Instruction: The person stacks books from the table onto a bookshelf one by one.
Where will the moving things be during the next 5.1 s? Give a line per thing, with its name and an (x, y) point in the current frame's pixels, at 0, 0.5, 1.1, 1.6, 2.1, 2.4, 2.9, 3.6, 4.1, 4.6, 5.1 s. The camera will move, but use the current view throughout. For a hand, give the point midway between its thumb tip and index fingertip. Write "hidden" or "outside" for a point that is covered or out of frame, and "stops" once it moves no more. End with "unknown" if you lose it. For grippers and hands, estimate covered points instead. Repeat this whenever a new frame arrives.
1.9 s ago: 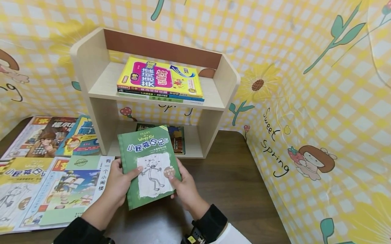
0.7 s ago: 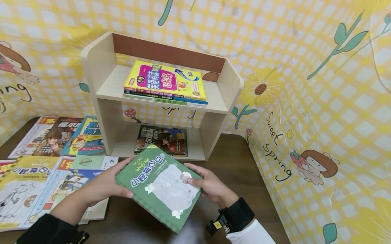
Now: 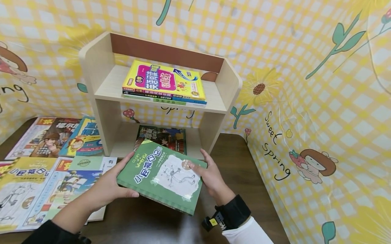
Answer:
green Diary of a Wimpy Kid book: (162, 175) (160, 166) (154, 159) (155, 158) (156, 156) (156, 157) (158, 157) (158, 150) (159, 145) (160, 142) (160, 140)
left hand: (132, 169) (128, 165) (125, 164) (128, 163) (132, 160) (134, 160) (137, 160) (139, 154) (142, 148) (143, 145) (144, 144)
right hand: (190, 155) (188, 156) (174, 168) (175, 165) (174, 164) (172, 163) (171, 163) (173, 158) (173, 154) (174, 151) (173, 149)

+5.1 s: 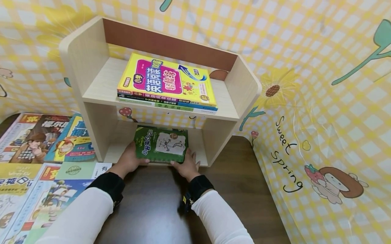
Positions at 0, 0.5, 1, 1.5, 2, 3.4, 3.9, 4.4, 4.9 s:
pale green and white book with a sky illustration: (62, 195) (62, 195) (62, 195) (62, 195) (62, 195) (62, 195) (72, 199) (71, 199) (77, 199)
left hand: (142, 148) (141, 147) (142, 146) (141, 146) (139, 150) (58, 202) (59, 204) (54, 207) (59, 201)

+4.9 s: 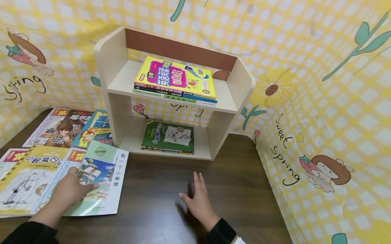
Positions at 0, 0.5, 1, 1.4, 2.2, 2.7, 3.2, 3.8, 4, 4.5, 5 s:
pale green and white book with a sky illustration: (98, 178) (117, 173) (144, 176) (155, 171) (164, 167) (166, 179) (168, 186) (170, 188) (171, 188) (171, 185) (168, 174)
left hand: (83, 177) (102, 168) (129, 173) (141, 169) (148, 165) (139, 156) (142, 162) (143, 174) (143, 172) (145, 172) (142, 165)
right hand: (182, 181) (179, 176) (169, 171) (167, 168) (176, 162) (179, 168) (179, 171) (181, 173) (181, 173) (184, 170) (193, 156)

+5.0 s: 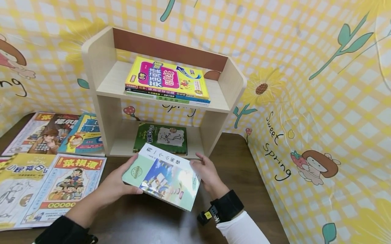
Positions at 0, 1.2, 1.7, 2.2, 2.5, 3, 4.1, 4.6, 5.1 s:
pale green and white book with a sky illustration: (163, 176) (160, 154) (160, 153) (160, 152) (159, 153) (159, 150) (161, 140) (162, 137) (161, 136)
left hand: (136, 169) (133, 156) (134, 154) (136, 154) (136, 154) (138, 152) (141, 142) (142, 140) (141, 138)
right hand: (187, 157) (177, 160) (176, 159) (174, 158) (172, 159) (174, 157) (174, 148) unknown

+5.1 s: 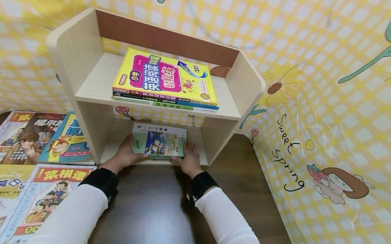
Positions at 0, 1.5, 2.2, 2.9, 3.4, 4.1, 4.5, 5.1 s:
pale green and white book with a sky illustration: (159, 141) (162, 157) stops
light blue cartoon book with a red title banner: (46, 202) (46, 202) (46, 202) (52, 202) (56, 200) (70, 200) (116, 185) (154, 179)
left hand: (136, 142) (122, 158) (53, 181) (27, 213) (25, 210) (47, 204) (95, 190) (134, 179)
right hand: (173, 148) (176, 166) (171, 192) unknown

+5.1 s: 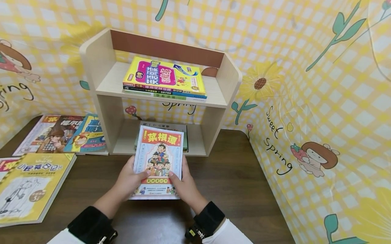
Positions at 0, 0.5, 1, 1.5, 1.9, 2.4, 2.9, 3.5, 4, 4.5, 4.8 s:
light blue cartoon book with a red title banner: (157, 163) (160, 160) (159, 173) (161, 183) (162, 182) (164, 180) (164, 171) (158, 153) stops
left hand: (141, 161) (144, 161) (138, 157) (135, 160) (138, 168) (139, 170) (137, 166) (135, 155) stops
right hand: (172, 160) (174, 159) (174, 164) (175, 167) (177, 166) (181, 164) (192, 153) (179, 156) (173, 156) stops

